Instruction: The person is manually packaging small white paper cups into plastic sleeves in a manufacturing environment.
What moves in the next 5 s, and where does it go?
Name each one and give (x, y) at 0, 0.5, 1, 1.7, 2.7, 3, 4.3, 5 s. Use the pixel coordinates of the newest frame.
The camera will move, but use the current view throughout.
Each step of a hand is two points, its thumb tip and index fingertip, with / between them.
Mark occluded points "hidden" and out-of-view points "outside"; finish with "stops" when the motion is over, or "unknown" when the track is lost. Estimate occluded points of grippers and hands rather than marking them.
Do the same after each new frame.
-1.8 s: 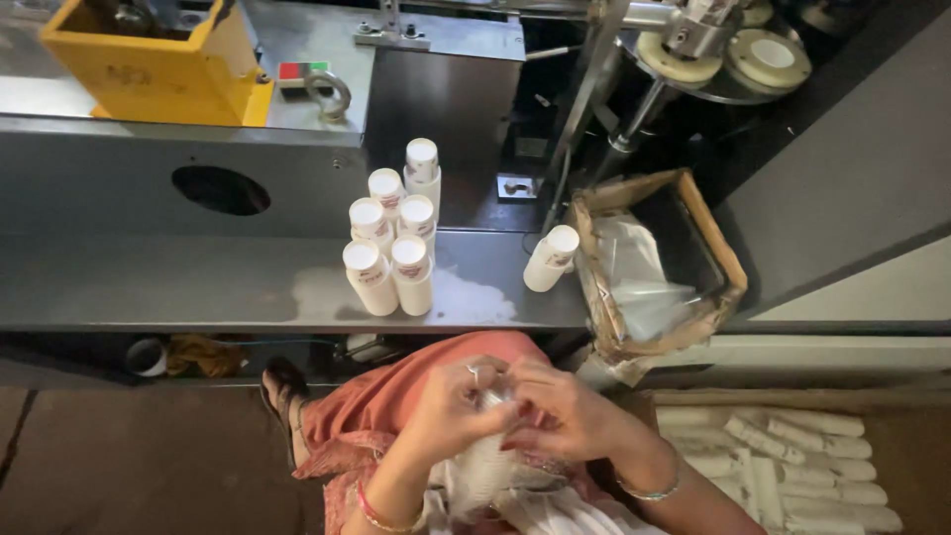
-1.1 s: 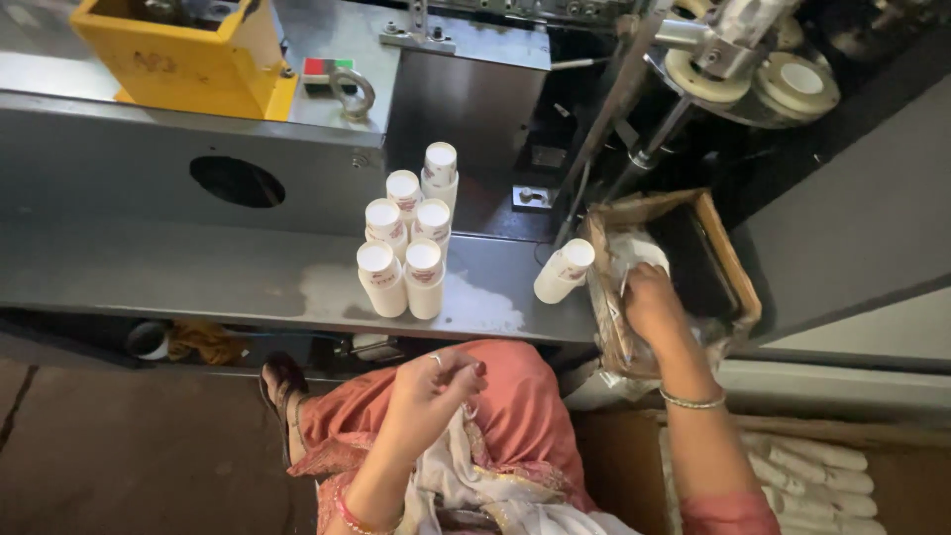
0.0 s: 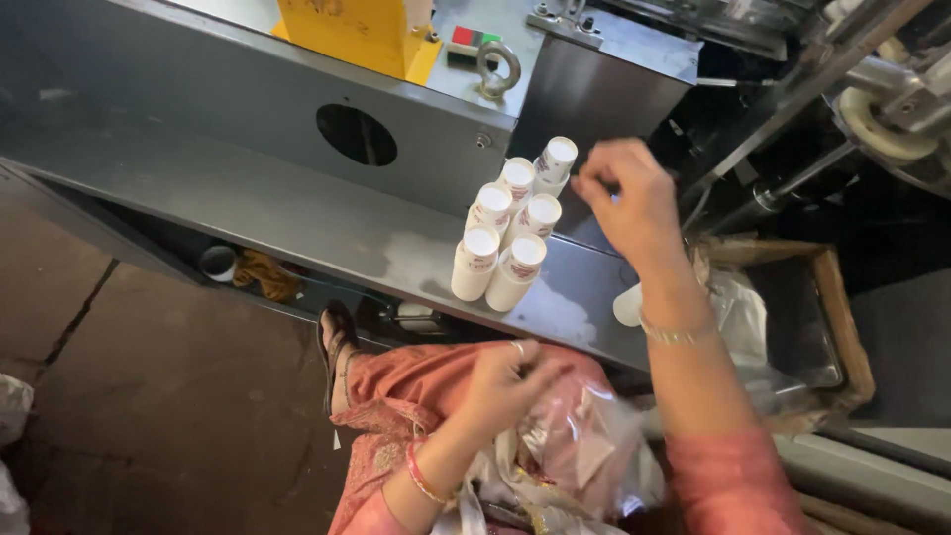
stack of white paper cups: (554, 166) (559, 279) (556, 289) (556, 289) (556, 413) (583, 422) hidden hidden
clear plastic sleeve: (594, 438) (564, 441) (580, 413) (576, 422) (554, 420) (589, 418) hidden hidden
left hand: (562, 364)/(549, 374) (563, 391)/(543, 392) (556, 388)/(572, 364) (580, 415)/(568, 412) (544, 320)/(550, 315) (596, 389)/(594, 371) (565, 280)/(558, 277) (574, 264)/(572, 267)
right hand: (578, 183)/(589, 174) (568, 281)/(584, 254) (578, 389)/(577, 360) (566, 359)/(566, 361) (584, 337)/(574, 335) (653, 324)/(658, 317) outside unknown

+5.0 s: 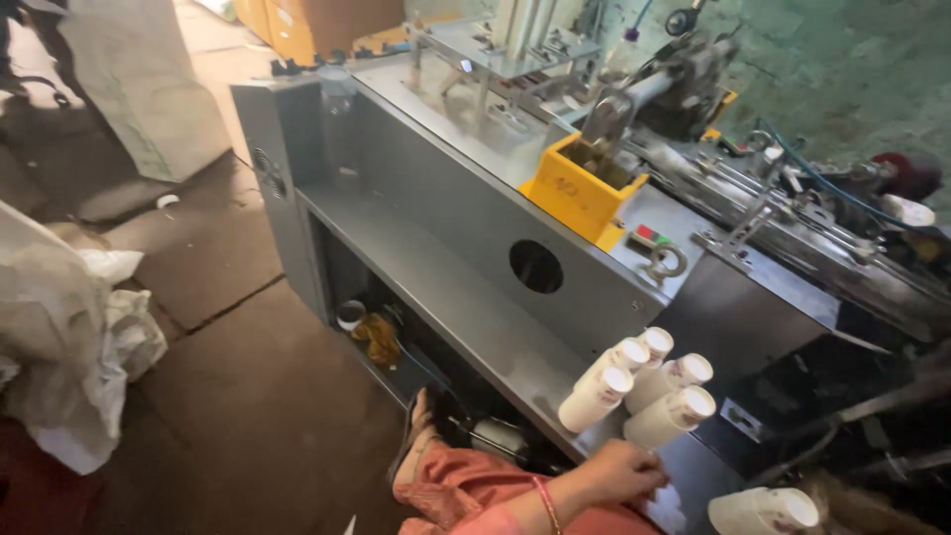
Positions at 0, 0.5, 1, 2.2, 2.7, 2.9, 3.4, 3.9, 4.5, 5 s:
short stack of white paper cups: (761, 511) (761, 511) (761, 511) (761, 511) (761, 511) (761, 511) hidden hidden hidden (727, 484)
long stack of white paper cups: hidden (647, 503) (683, 472) (677, 435) (749, 446) (875, 534) outside (696, 483) (817, 502) hidden
left hand: (663, 473)/(660, 476) (600, 407)/(596, 398) (626, 518)/(616, 476) (612, 457)/(595, 472) (614, 461)/(599, 487) (611, 483)/(585, 501) (619, 512)/(598, 522) (635, 491)/(607, 505) (646, 505)/(620, 521) outside/(572, 532)

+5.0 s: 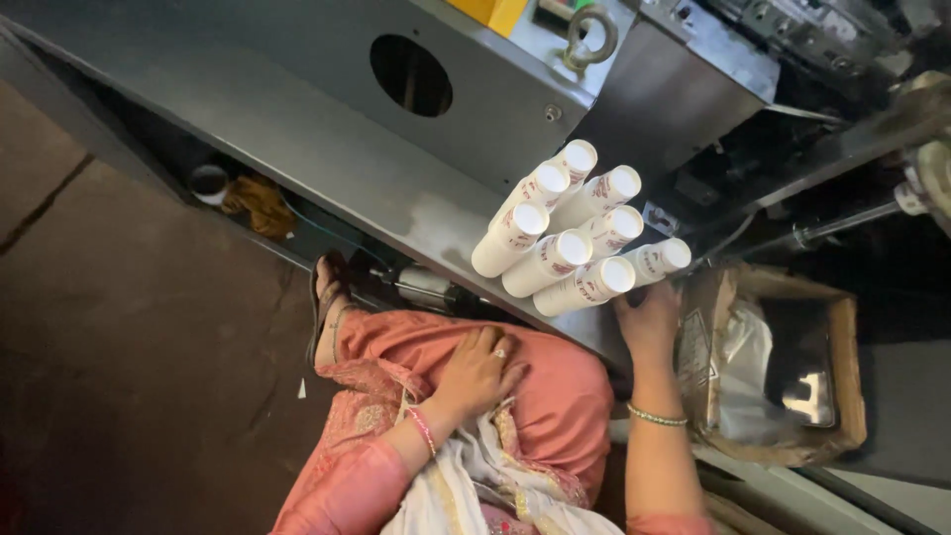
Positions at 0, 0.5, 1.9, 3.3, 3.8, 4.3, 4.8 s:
short stack of white paper cups: (654, 263) (676, 264) stops
stack of white paper cups: (584, 287) (584, 287) (584, 287) (584, 287) (602, 280) (553, 443) (544, 478)
clear plastic sleeve: hidden hidden (778, 348) (588, 433) (617, 299) (557, 452) (560, 491)
left hand: (524, 369)/(513, 343) (486, 337)/(474, 326) (469, 357)/(462, 357) (594, 427)/(582, 420) (580, 275)/(582, 273) (566, 335)/(569, 329) (610, 460)/(604, 437)
right hand: (614, 291)/(643, 278) (638, 304)/(643, 303) (775, 357)/(780, 354) (580, 373)/(582, 373) (640, 263)/(639, 258) (599, 354)/(597, 348) (615, 499)/(645, 480)

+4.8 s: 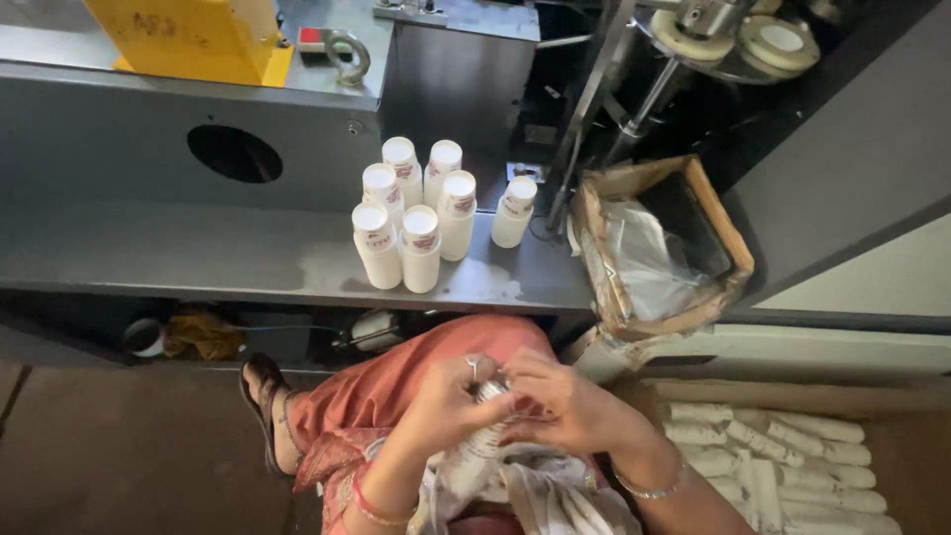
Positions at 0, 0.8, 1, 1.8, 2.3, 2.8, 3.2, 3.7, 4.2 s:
stack of white paper cups: (456, 214) (456, 214) (456, 214) (446, 214) (448, 257) (448, 257) (448, 257) (448, 257) (489, 305)
clear plastic sleeve: hidden (629, 241) (628, 274) (517, 382) (502, 424) (490, 414) (503, 424) (502, 316) (512, 338)
left hand: (516, 397)/(511, 381) (480, 361)/(483, 363) (496, 346)/(501, 357) (484, 347)/(466, 359) (485, 372)/(489, 363) (458, 365)/(454, 359) (478, 375)/(479, 388) (458, 291)/(465, 288) (446, 302)/(452, 301)
right hand: (516, 424)/(533, 396) (630, 249)/(631, 247) (634, 268)/(635, 260) (456, 206)/(463, 188) (493, 266)/(498, 244) (501, 395)/(500, 398) (499, 385)/(500, 382) (502, 262)/(501, 261) (494, 297)/(493, 293)

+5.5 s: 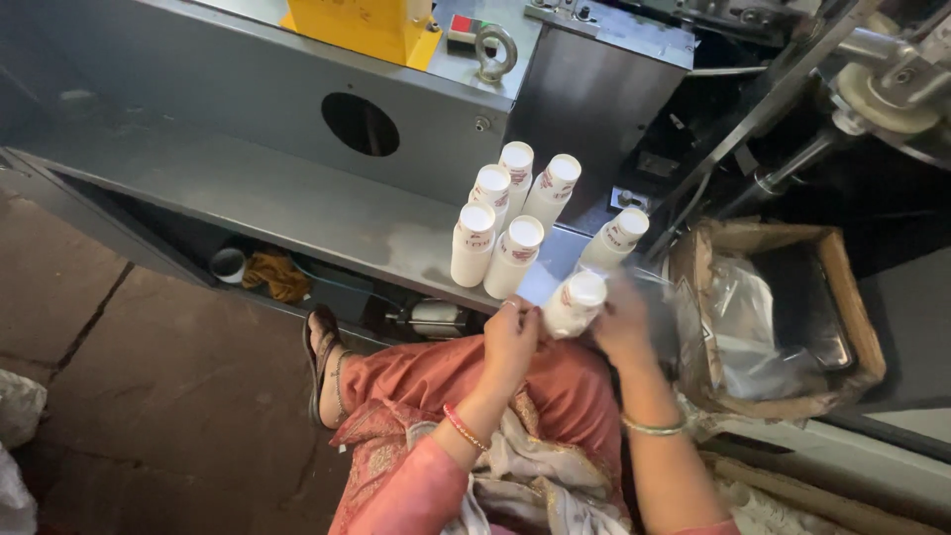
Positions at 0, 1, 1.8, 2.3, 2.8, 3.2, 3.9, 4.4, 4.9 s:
stack of white paper cups: (574, 305) (575, 472) hidden hidden hidden hidden hidden hidden hidden
stack of white paper cups: (551, 189) (551, 189) (551, 189) (551, 189) (551, 189) (555, 192) (561, 264) stops
clear plastic sleeve: (580, 308) (569, 470) hidden hidden hidden hidden hidden hidden hidden
clear plastic sleeve: hidden hidden (749, 295) (714, 338) (571, 388) (584, 417) (585, 400) (589, 405) (609, 392)
left hand: (536, 310)/(536, 315) (603, 435)/(601, 407) (592, 394)/(592, 395) (598, 370)/(592, 375) (543, 337)/(536, 353) (562, 377)/(543, 385) (553, 374)/(565, 352) (548, 363)/(558, 368) (576, 355)/(582, 349)
right hand: (588, 294)/(590, 285) (621, 414)/(632, 416) (728, 307)/(717, 289) (734, 363)/(740, 347) (598, 368)/(586, 359) (545, 209)/(560, 177) (566, 338)/(559, 320) (590, 360)/(582, 365) (585, 311)/(583, 312)

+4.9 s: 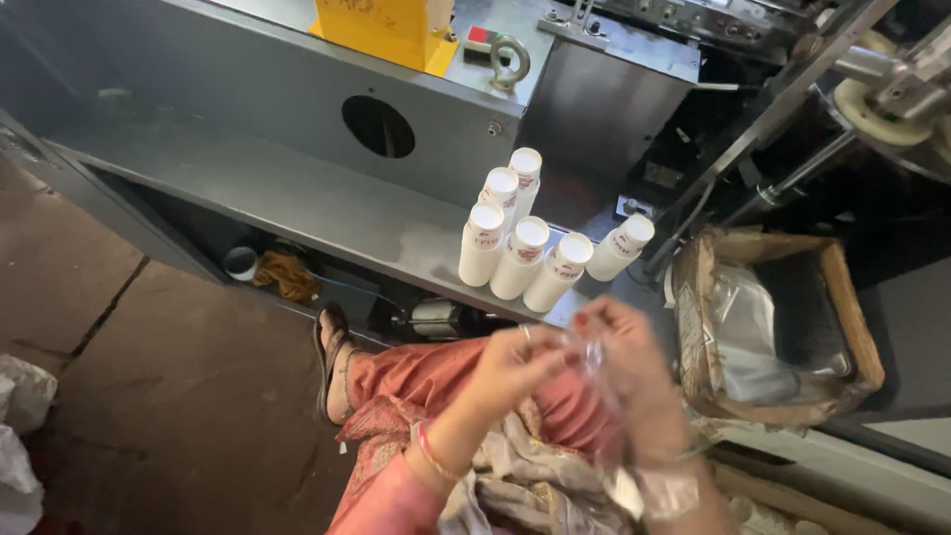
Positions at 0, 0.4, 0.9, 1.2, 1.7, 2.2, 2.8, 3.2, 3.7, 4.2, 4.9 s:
stack of white paper cups: (557, 272) (563, 294) (568, 329) (588, 294) (584, 294) (593, 295) (573, 477) (543, 480) (522, 507) (517, 495) (521, 485)
clear plastic sleeve: (602, 401) (633, 277) (598, 331) (626, 332) (650, 380) (653, 286) (572, 473) (543, 479) (522, 507) (517, 495) (521, 485)
left hand: (571, 363)/(576, 357) (536, 293)/(540, 293) (539, 327)/(539, 329) (546, 319)/(546, 313) (564, 344)/(571, 341) (568, 289)/(569, 290) (566, 354)/(572, 348) (576, 456)/(582, 395) (548, 443)/(575, 403) (535, 410)/(569, 388) (532, 398)/(562, 381)
right hand: (581, 321)/(580, 323) (585, 265)/(581, 265) (577, 311)/(590, 300) (584, 322)/(592, 311) (620, 354)/(603, 347) (628, 279)/(629, 259) (578, 391)/(575, 385) (611, 388)/(610, 385) (648, 422)/(588, 418) (589, 426)/(582, 413) (573, 439)/(578, 409)

